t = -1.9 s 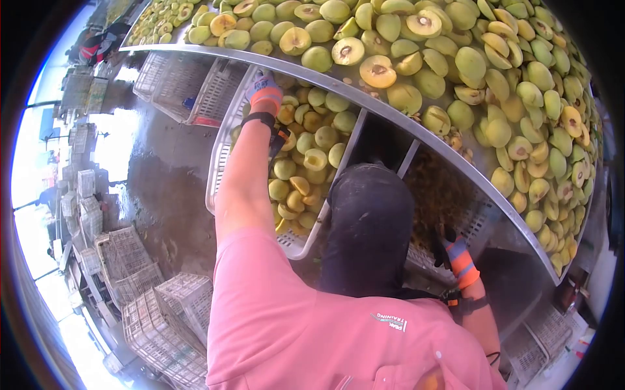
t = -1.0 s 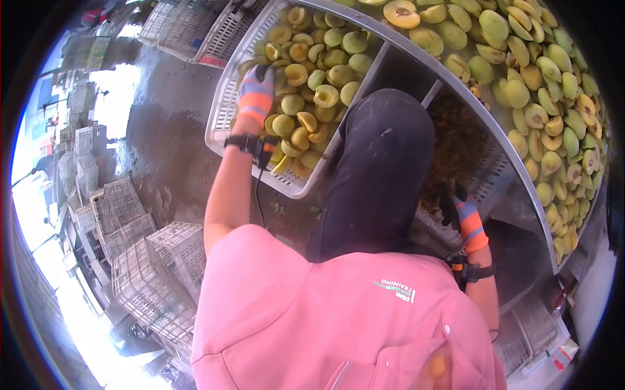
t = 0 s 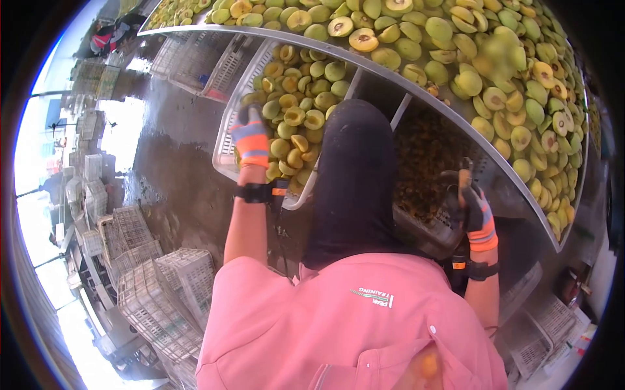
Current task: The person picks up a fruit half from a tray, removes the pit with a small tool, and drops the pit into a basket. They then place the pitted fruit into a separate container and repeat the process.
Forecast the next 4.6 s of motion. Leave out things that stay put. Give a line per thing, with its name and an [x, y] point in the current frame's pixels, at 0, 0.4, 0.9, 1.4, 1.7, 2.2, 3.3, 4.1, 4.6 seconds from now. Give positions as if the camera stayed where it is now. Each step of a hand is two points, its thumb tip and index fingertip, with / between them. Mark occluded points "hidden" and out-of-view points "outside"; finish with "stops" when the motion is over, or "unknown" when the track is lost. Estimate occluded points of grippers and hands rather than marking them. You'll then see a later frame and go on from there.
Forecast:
small wooden-handled pitting tool: [465, 177] [480, 175] [469, 187] [443, 179] [440, 181] [444, 187] [436, 186] stops
left hand: [256, 105]/[255, 102] [392, 19]/[393, 15] [301, 51]/[293, 49] [301, 120]/[295, 103] [238, 143]/[240, 138] [255, 106]/[242, 96] [284, 78]/[288, 82] [252, 91]/[250, 88] [232, 135]/[227, 131]
right hand: [460, 186]/[447, 178] [468, 185]/[462, 174] [459, 195]/[454, 186] [434, 187]/[434, 184] [432, 188]/[435, 188] [435, 192]/[438, 198] [428, 194]/[431, 197] [427, 188]/[429, 191] [424, 190]/[427, 190]

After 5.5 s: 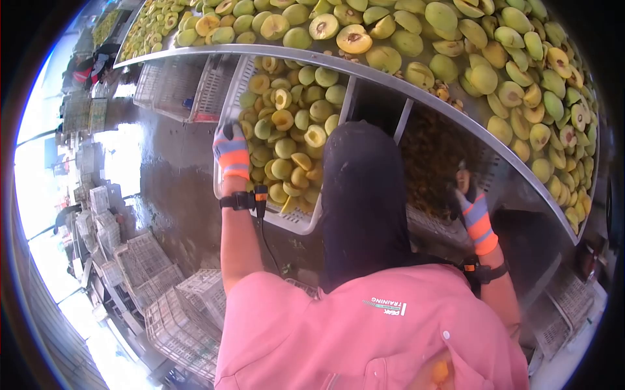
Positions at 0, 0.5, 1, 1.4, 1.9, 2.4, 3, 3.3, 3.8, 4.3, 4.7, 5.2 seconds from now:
small wooden-handled pitting tool: [463, 178] [479, 189] [483, 196] [479, 194] [472, 196] [465, 196] [463, 197] [467, 199] [468, 202] [462, 200] [464, 204] [506, 190]
left hand: [236, 125]/[236, 126] [246, 140]/[251, 135] [289, 165]/[288, 152] [287, 147]/[278, 145] [283, 136]/[282, 143] [282, 173]/[263, 163] [310, 156]/[306, 153] [325, 112]/[316, 99] [307, 91]/[306, 92] [294, 84]/[288, 91] [304, 97]/[297, 97] [421, 51]/[419, 47]
right hand: [455, 188]/[456, 179] [469, 197]/[468, 193] [472, 205]/[472, 201] [467, 203]/[471, 201] [461, 205]/[469, 202] [457, 209]/[458, 204] [456, 211]/[460, 203] [459, 210]/[465, 207] [460, 214]/[463, 207] [457, 214]/[460, 202] [460, 216]/[462, 204] [495, 200]/[494, 189]

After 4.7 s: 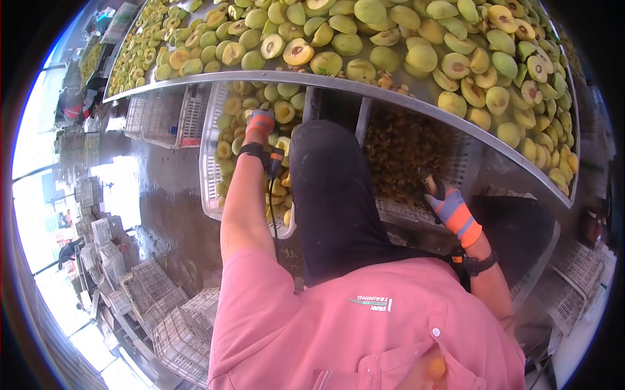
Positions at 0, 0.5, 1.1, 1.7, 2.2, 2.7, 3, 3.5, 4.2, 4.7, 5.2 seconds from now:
small wooden-handled pitting tool: [430, 184] [465, 159] [490, 166] [489, 165] [515, 171] [490, 173] [477, 169] [461, 169] [476, 173] [473, 179] [472, 190]
green fruit half: hidden hidden [448, 73] [486, 151] [499, 176] [461, 147] [470, 155] [461, 159] [478, 160] hidden hidden
left hand: [272, 112]/[266, 113] [333, 47]/[336, 45] [458, 78]/[457, 66] [489, 171]/[498, 130] [498, 186]/[503, 160] [463, 128]/[462, 121] [476, 160]/[478, 136] [463, 131]/[467, 138] [481, 142]/[483, 141] [481, 166]/[488, 160] [487, 178]/[493, 175]
right hand: [426, 197]/[429, 185] [454, 172]/[452, 161] [481, 181]/[478, 167] [482, 183]/[484, 164] [503, 180]/[491, 165] [486, 182]/[479, 165] [473, 177]/[464, 166] [455, 180]/[450, 175] [472, 178]/[458, 179] [467, 185]/[454, 191] [460, 199]/[456, 209]

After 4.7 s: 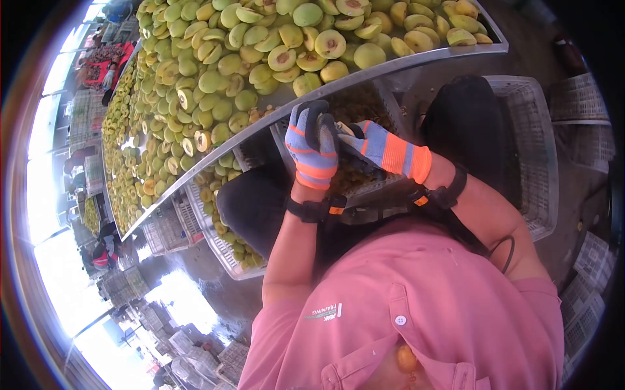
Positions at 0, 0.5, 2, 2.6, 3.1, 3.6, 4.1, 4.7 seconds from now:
small wooden-handled pitting tool: [343, 129] [347, 138] [342, 154] [336, 141] [335, 123] [349, 97] [336, 116] [339, 125]
yellow-fleshed fruit half: hidden hidden hidden [234, 84] [250, 94] [314, 112] [317, 116] hidden
left hand: [322, 119]/[325, 108] [334, 122]/[336, 114] [284, 157]/[272, 146] [244, 88]/[226, 81] [251, 92]/[245, 84] [329, 116]/[313, 93] [315, 110]/[306, 101] [312, 107]/[322, 102]
right hand: [334, 141]/[341, 150] [336, 157]/[352, 163] [350, 180]/[346, 193] [332, 159]/[334, 159] [334, 144]/[324, 135] [340, 114]/[337, 106] [331, 131]/[327, 112] [334, 146]/[332, 142]

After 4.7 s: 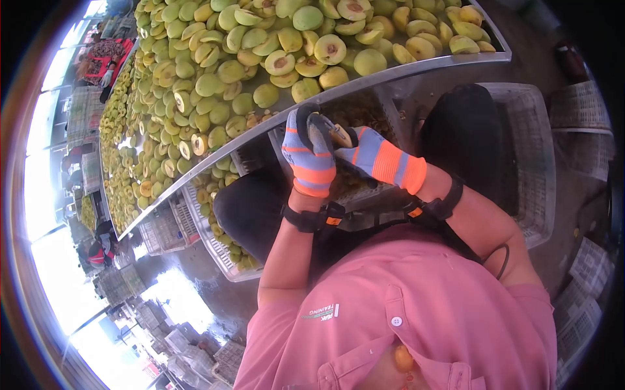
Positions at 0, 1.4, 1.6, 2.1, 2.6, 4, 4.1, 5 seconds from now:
small wooden-handled pitting tool: [338, 135] [350, 170] [350, 188] [336, 162] [333, 157] [339, 127] stops
yellow-fleshed fruit half: hidden [332, 176] [285, 187] [194, 211] hidden hidden hidden hidden
left hand: [311, 117]/[320, 111] [341, 145]/[342, 154] [328, 163]/[333, 159] [187, 202]/[183, 198] [247, 86]/[239, 82] [335, 137]/[316, 111] [326, 129]/[317, 113] [317, 124]/[315, 111]
right hand: [332, 156]/[330, 151] [358, 193]/[357, 187] [355, 208]/[352, 211] [333, 183]/[342, 184] [330, 178]/[334, 177] [342, 146]/[348, 135] [340, 150]/[345, 140] [335, 153]/[331, 148]

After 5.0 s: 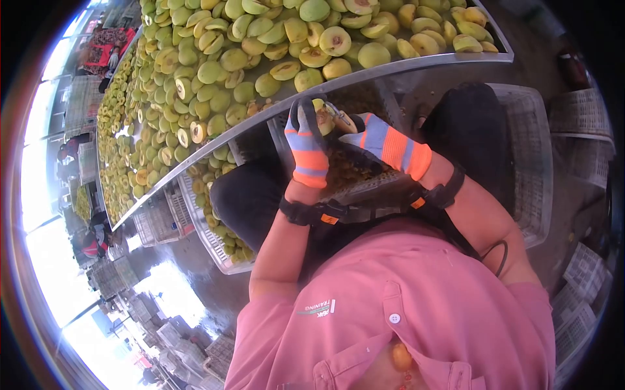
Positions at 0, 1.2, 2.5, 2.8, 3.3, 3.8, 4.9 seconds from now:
small wooden-handled pitting tool: [342, 120] [345, 129] [345, 112] [337, 123] [338, 127] [344, 128] [354, 172]
green fruit half: [323, 116] [334, 120] [323, 125] [317, 118] [322, 115] [329, 108] [339, 152]
left hand: [319, 112]/[318, 99] [326, 112]/[332, 108] [328, 130]/[323, 103] [327, 122]/[309, 98] [309, 106]/[317, 99] [325, 106]/[328, 95] [329, 150]/[336, 129]
right hand: [336, 142]/[332, 137] [344, 154]/[348, 156] [339, 131]/[339, 117] [333, 142]/[338, 135] [329, 144]/[333, 145] [331, 145]/[334, 141] [362, 194]/[358, 207]

